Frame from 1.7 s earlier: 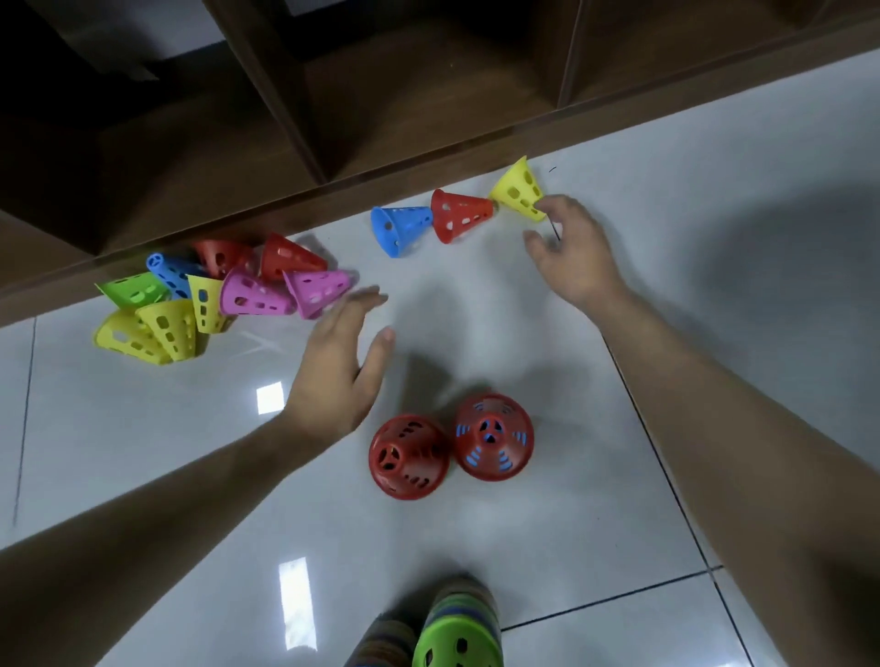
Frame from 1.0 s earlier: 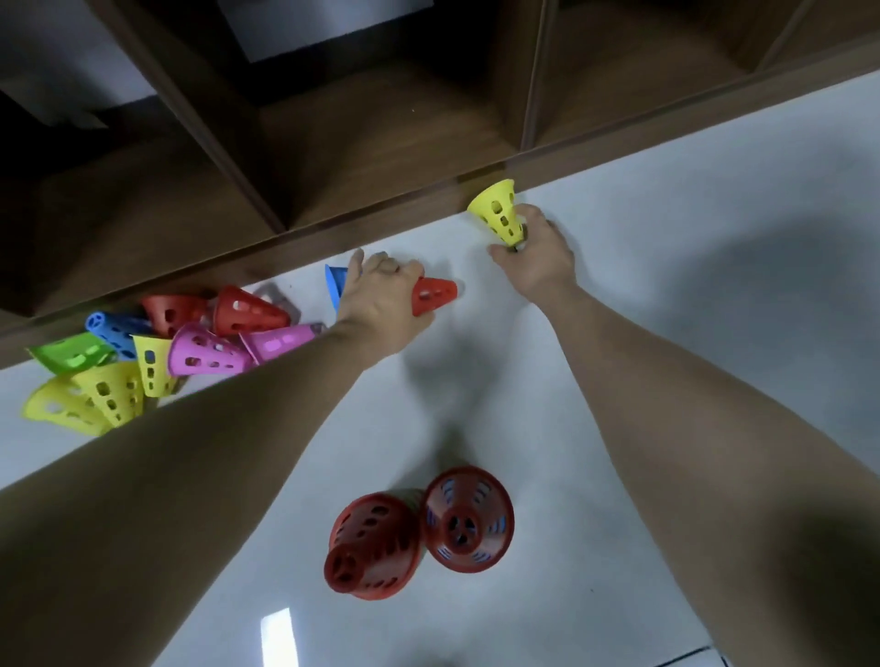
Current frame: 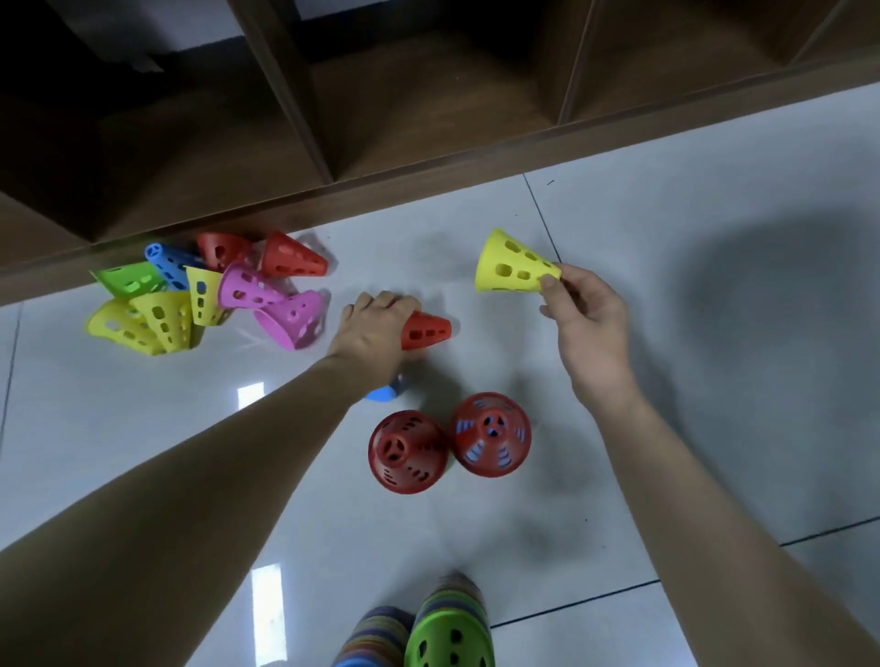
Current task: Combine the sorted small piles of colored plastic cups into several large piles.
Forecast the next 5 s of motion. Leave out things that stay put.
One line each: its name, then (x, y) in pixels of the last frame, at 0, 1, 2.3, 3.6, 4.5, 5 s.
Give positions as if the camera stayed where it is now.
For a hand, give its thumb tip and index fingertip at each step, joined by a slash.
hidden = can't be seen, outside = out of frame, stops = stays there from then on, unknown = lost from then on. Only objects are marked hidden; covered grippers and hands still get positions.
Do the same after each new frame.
yellow plastic cup: (512, 265) (538, 383) (484, 435) stops
red plastic cup: (424, 330) (403, 455) (409, 450) hidden hidden hidden
blue plastic cup: (384, 389) (270, 436) (294, 414) (402, 453) stops
pink plastic cup: (293, 318) (293, 318) (293, 318) (293, 318) (347, 274) (411, 273)
left hand: (414, 358)/(413, 309) (434, 484)/(400, 430) (292, 433)/(281, 399) (309, 354)/(287, 312) (331, 322)/(298, 277) (229, 308)/(232, 273)
right hand: (548, 279)/(545, 270) (605, 406)/(607, 357) (477, 445)/(489, 392) (429, 284)/(424, 266) (315, 265)/(313, 275) (382, 256)/(371, 269)

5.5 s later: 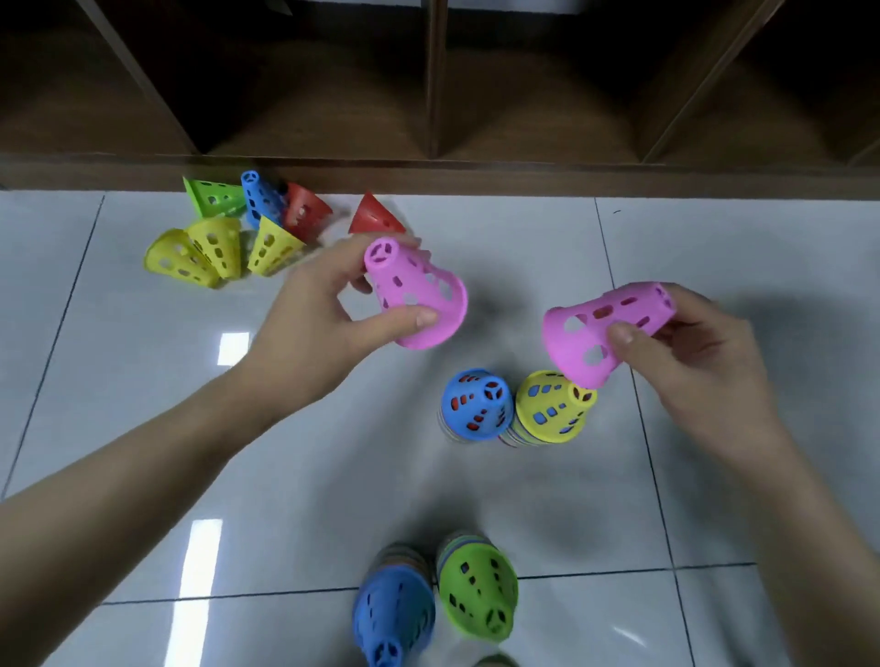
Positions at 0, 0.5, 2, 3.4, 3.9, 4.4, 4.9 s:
pink plastic cup: (605, 330) (565, 416) hidden (522, 434) hidden hidden hidden
pink plastic cup: (415, 290) (483, 402) (479, 409) (479, 409) hidden hidden hidden
red plastic cup: (374, 217) (374, 217) (358, 230) (632, 375) (576, 399) (548, 418) (548, 418)
yellow plastic cup: (274, 246) (274, 246) (261, 268) (470, 371) (486, 401) (476, 406) (476, 406)
left hand: (431, 312)/(418, 253) (500, 432)/(499, 372) (261, 299)/(263, 250) (458, 386)/(448, 354) (491, 421)/(494, 380) (438, 408)/(441, 344) (208, 292)/(186, 246)
right hand: (606, 325)/(608, 320) (563, 419)/(570, 383) (341, 250)/(350, 201) (604, 382)/(632, 358) (555, 426)/(571, 378) (504, 395)/(527, 364) (314, 248)/(321, 245)

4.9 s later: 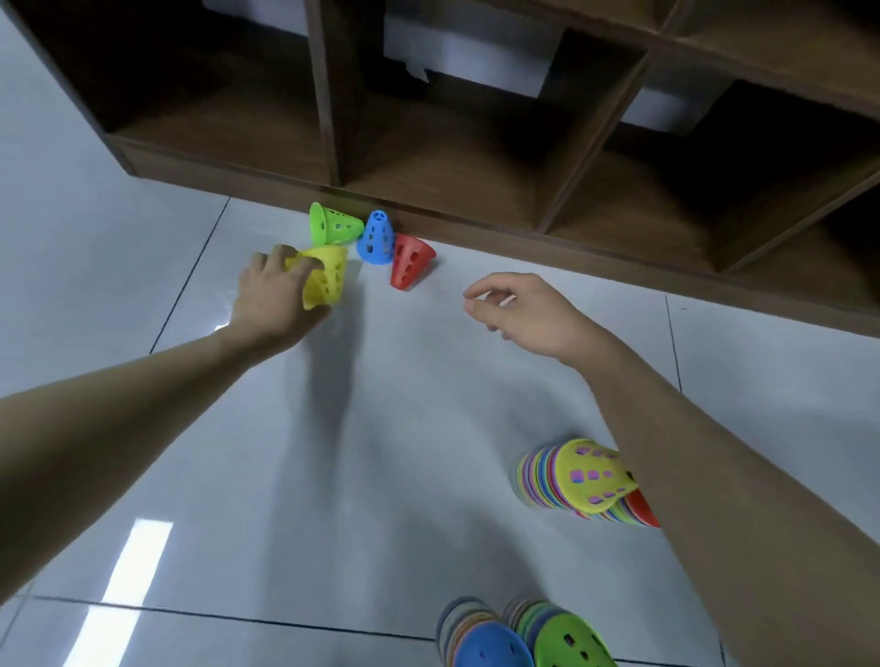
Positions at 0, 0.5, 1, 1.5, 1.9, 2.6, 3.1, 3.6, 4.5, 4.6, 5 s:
red plastic cup: (410, 260) (405, 258) (394, 277) (392, 328) (450, 310) (713, 453) (714, 494) (674, 492) (669, 486) stops
yellow plastic cup: (293, 264) (298, 268) (282, 301) (329, 342) (391, 366) (614, 473) (621, 483) (605, 482) (576, 481) stops
yellow plastic cup: (326, 274) (326, 274) (326, 274) (326, 274) (326, 274) (326, 274) (326, 274) (326, 274) (291, 324) (290, 324) (282, 326)
left hand: (324, 314)/(314, 268) (314, 307)/(305, 231) (287, 321)/(279, 282) (331, 360)/(326, 325) (397, 379)/(382, 350) (627, 494)/(617, 426) (631, 500)/(630, 441) (604, 499)/(613, 444) (281, 338)/(278, 305) (286, 339)/(277, 312) (286, 340)/(274, 319)
right hand: (465, 303)/(465, 300) (403, 280)/(418, 233) (401, 281)/(400, 256) (388, 345)/(401, 317) (439, 336)/(452, 299) (682, 477)/(715, 445) (688, 514)/(719, 487) (650, 525)/(689, 465) (394, 375)/(407, 342) (397, 350)/(405, 317) (393, 263)/(404, 203)

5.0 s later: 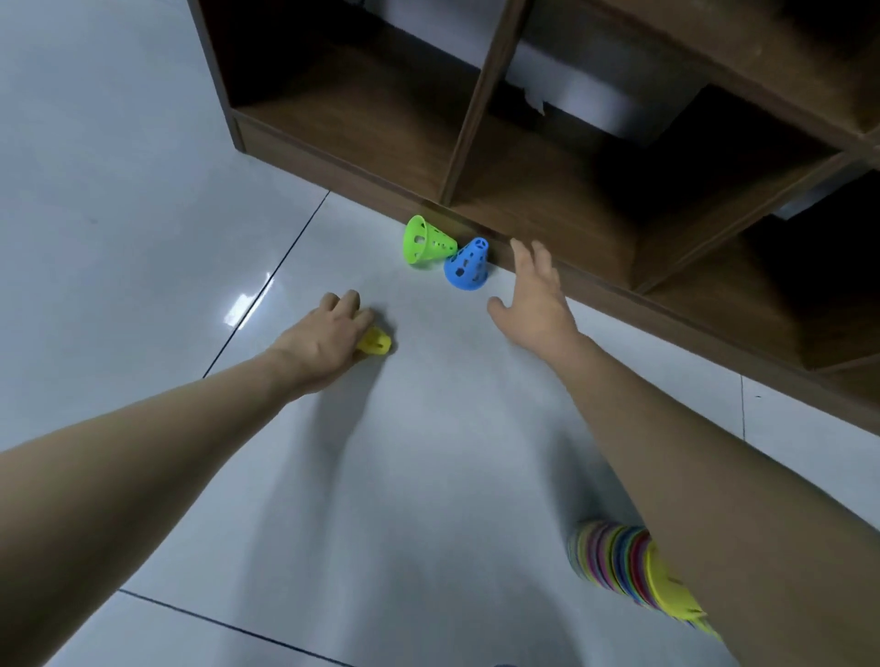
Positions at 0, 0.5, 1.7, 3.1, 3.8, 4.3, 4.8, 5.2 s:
yellow plastic cup: (371, 341) (366, 342) (469, 391) (710, 592) (705, 581) stops
blue plastic cup: (467, 264) (464, 265) (583, 338) (762, 605) (772, 621) stops
green plastic cup: (428, 242) (428, 242) (428, 242) (428, 242) (428, 242) (431, 241) (428, 262) (535, 357)
left hand: (369, 354)/(360, 329) (363, 355)/(357, 328) (480, 421)/(467, 385) (707, 617)/(724, 560) (472, 335)/(467, 301) (422, 291)/(433, 231) (418, 272)/(421, 232) (558, 380)/(550, 358)
right hand: (494, 299)/(518, 241) (472, 272)/(482, 219) (607, 333)/(623, 326) (778, 619)/(795, 595) (655, 457)/(658, 439) (490, 453)/(510, 417) (502, 461)/(518, 420) (616, 435)/(617, 398)

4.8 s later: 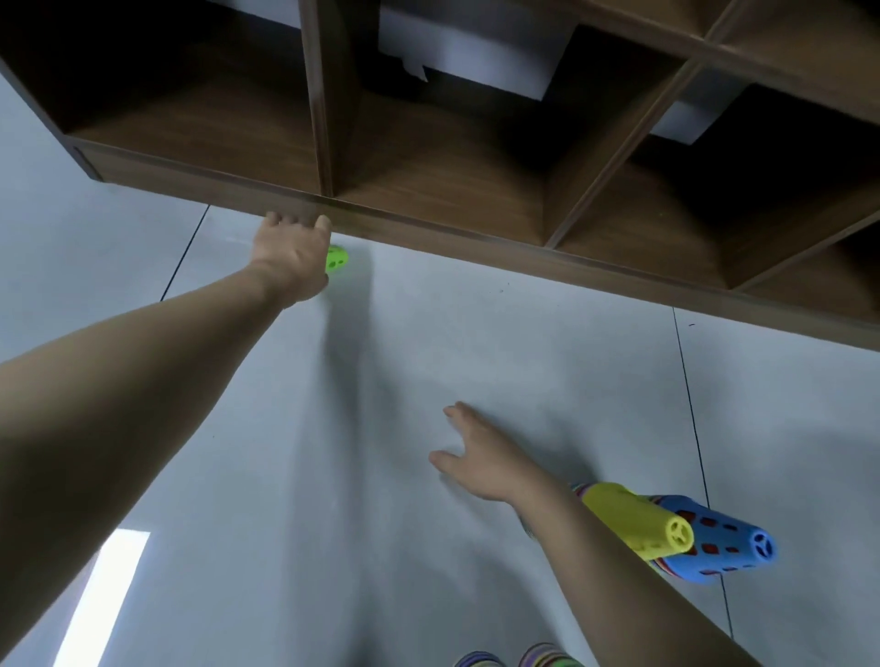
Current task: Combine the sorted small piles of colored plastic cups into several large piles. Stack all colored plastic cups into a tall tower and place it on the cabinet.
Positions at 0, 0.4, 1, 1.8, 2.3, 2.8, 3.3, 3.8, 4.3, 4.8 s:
green plastic cup: (333, 259) (446, 338) (666, 541) (646, 544) (600, 513) (597, 538) (598, 560) (759, 544) outside outside
stack of multicolored cups: (591, 499) (591, 499) (591, 499) (568, 525) (546, 510) (552, 517) (541, 525) (614, 515) outside (801, 521)
left hand: (318, 271)/(311, 229) (458, 356)/(454, 334) (672, 569)/(682, 510) (516, 553)/(529, 455) (545, 556)/(550, 494) (553, 548)/(552, 502) (546, 564)/(550, 500) (637, 592)/(640, 510) outside (815, 636)/(803, 532)
right hand: (434, 449)/(449, 402) (520, 401)/(519, 362) (775, 546)/(769, 510) (642, 600)/(673, 519) (630, 588)/(660, 520) (625, 607)/(652, 523) (629, 629)/(644, 555) (820, 660)/(843, 546) outside outside

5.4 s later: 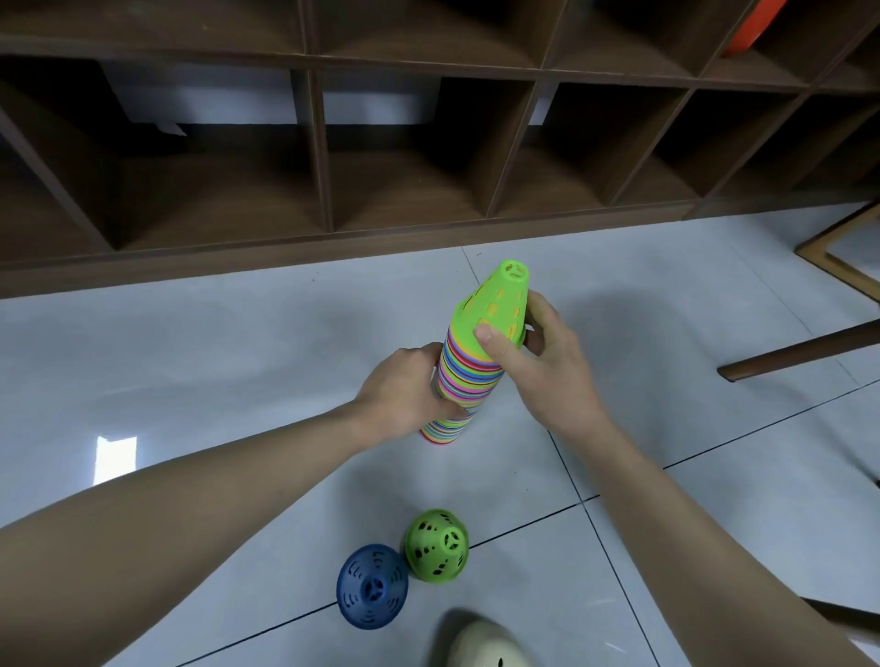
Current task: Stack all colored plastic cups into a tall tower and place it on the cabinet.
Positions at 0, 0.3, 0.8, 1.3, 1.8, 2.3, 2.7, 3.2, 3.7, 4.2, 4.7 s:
green plastic cup: (492, 314) (484, 326) (481, 328) (491, 322) (491, 322) (491, 322) (491, 322) (491, 322) hidden hidden hidden
green-topped stack of cups: (436, 545) (436, 545) (436, 545) (436, 545) (438, 543) (467, 525) (484, 509) (567, 455) (648, 258) (553, 263) (527, 283)
left hand: (474, 411)/(459, 362) (467, 411)/(450, 363) (436, 415)/(423, 370) (397, 482)/(399, 478) (414, 503)/(412, 503) (410, 502)/(411, 517) (424, 482)/(427, 498) (471, 481)/(497, 404) (547, 349)/(542, 252) (516, 341)/(503, 294) (499, 351)/(481, 321)
right hand: (475, 330)/(490, 300) (472, 349)/(485, 315) (465, 356)/(480, 314) (442, 605)/(442, 506) (431, 579)/(436, 516) (472, 542)/(486, 508) (489, 525)/(502, 497) (568, 486)/(609, 432) (637, 271)/(731, 216) (550, 242)/(586, 212) (519, 263)/(551, 228)

